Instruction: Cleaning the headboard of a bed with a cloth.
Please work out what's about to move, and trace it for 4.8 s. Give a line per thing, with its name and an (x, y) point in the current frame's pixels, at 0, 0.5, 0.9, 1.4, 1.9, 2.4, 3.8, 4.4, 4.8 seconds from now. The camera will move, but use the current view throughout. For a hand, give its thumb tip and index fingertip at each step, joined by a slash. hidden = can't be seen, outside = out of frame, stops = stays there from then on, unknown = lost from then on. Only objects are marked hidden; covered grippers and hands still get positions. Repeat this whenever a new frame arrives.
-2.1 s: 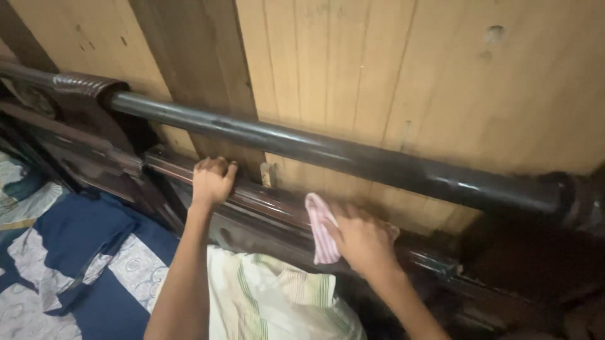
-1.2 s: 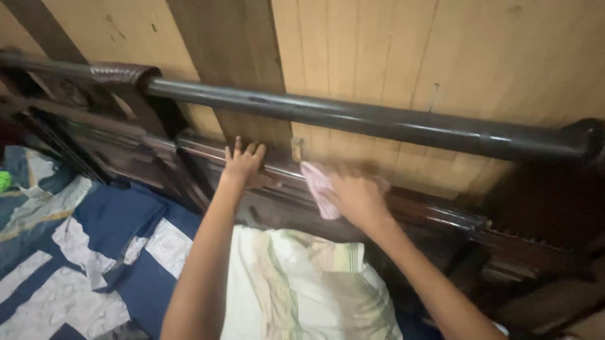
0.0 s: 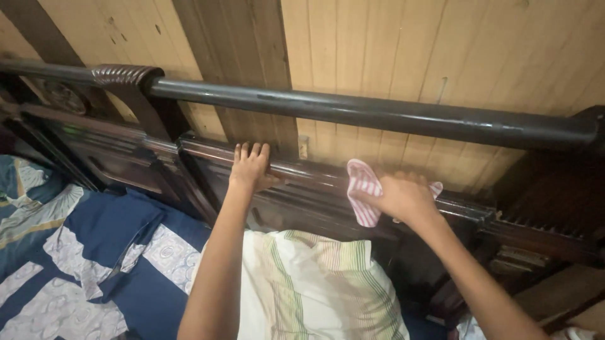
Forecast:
pink and white striped cloth: (366, 191) (393, 200) (402, 199) (402, 194) (399, 195) (395, 194) (391, 199) (337, 185) (396, 194)
left hand: (284, 183)/(266, 143) (281, 182)/(270, 145) (282, 181)/(271, 145) (280, 177)/(273, 147) (282, 179)/(273, 146) (285, 181)/(270, 147) (272, 175)/(265, 147) (279, 183)/(266, 148) (278, 182)/(262, 148)
right hand: (355, 196)/(382, 181) (388, 207)/(408, 186) (390, 212)/(417, 178) (392, 209)/(418, 183) (390, 209)/(412, 175) (386, 201)/(409, 179) (386, 207)/(403, 173) (339, 199)/(351, 170) (393, 207)/(407, 176)

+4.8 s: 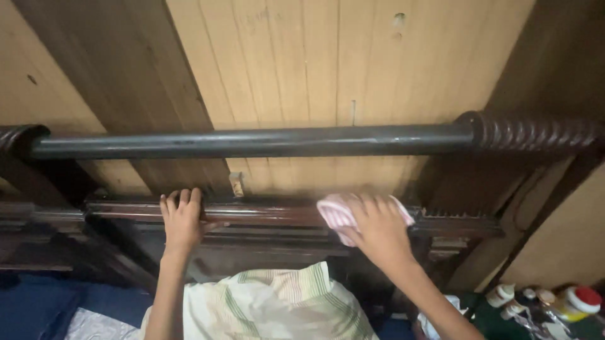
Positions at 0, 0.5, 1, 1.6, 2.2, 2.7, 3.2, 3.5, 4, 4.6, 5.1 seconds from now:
pink and white striped cloth: (340, 215) (276, 219) (316, 218) (335, 218) (290, 214) (369, 217) (259, 213) (281, 220) (319, 212) (304, 217) (316, 211)
left hand: (222, 224)/(198, 192) (223, 225)/(204, 193) (222, 225)/(202, 193) (224, 223)/(202, 193) (229, 225)/(209, 194) stops
right hand: (340, 229)/(347, 196) (280, 221)/(279, 199) (314, 210)/(324, 197) (335, 216)/(342, 201) (293, 216)/(302, 197) (368, 216)/(379, 194) (258, 215)/(269, 199) (283, 223)/(288, 207) (322, 217)/(328, 199) (312, 224)/(311, 199) (317, 220)/(327, 199)

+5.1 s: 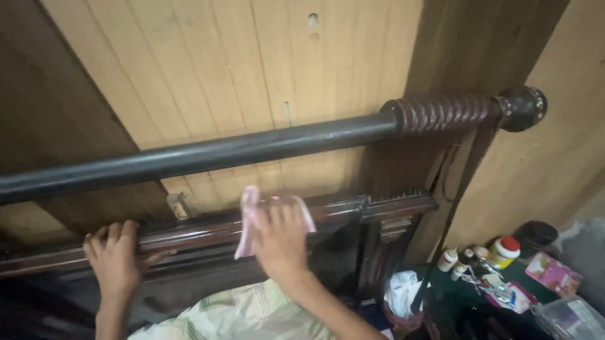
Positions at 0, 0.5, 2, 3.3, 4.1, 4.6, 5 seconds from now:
pink and white striped cloth: (251, 222) (225, 228) (235, 235) (124, 244) (74, 258) (107, 259) (61, 266)
left hand: (166, 252)/(132, 226) (165, 256)/(129, 229) (134, 242)/(131, 230) (78, 229)/(78, 231) (84, 236)/(79, 232) (67, 229)/(70, 231) (67, 230)/(66, 222)
right hand: (254, 231)/(260, 207) (239, 242)/(238, 223) (257, 247)/(239, 228) (156, 256)/(125, 236) (103, 264)/(86, 242) (108, 262)/(107, 227) (55, 269)/(69, 254)

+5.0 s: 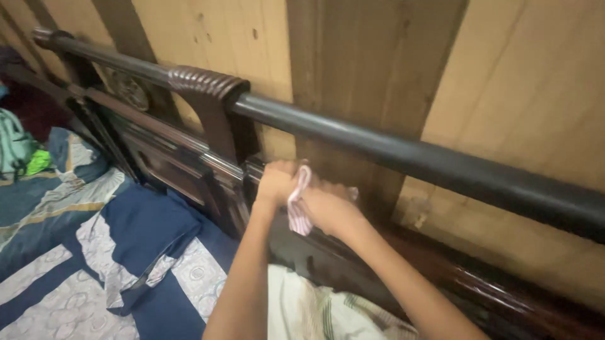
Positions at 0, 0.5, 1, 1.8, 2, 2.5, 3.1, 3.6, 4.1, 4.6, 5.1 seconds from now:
pink and white striped cloth: (300, 200) (331, 215) (299, 203) (282, 187) (285, 189) (343, 216) (254, 182) (301, 195) (331, 204) (259, 173) (332, 207)
left hand: (305, 169)/(303, 161) (306, 167)/(304, 163) (303, 167)/(303, 159) (278, 90)/(273, 100) (284, 94)/(269, 107) (282, 101)/(269, 108) (278, 106)/(268, 110) (280, 104)/(274, 105) (278, 101)/(272, 102) stops
right hand: (298, 201)/(306, 193) (342, 226)/(342, 198) (308, 200)/(305, 172) (280, 195)/(289, 170) (280, 193)/(289, 168) (343, 230)/(354, 196) (248, 174)/(257, 147) (300, 198)/(319, 197) (325, 205)/(343, 212) (257, 174)/(269, 144) (338, 216)/(342, 215)

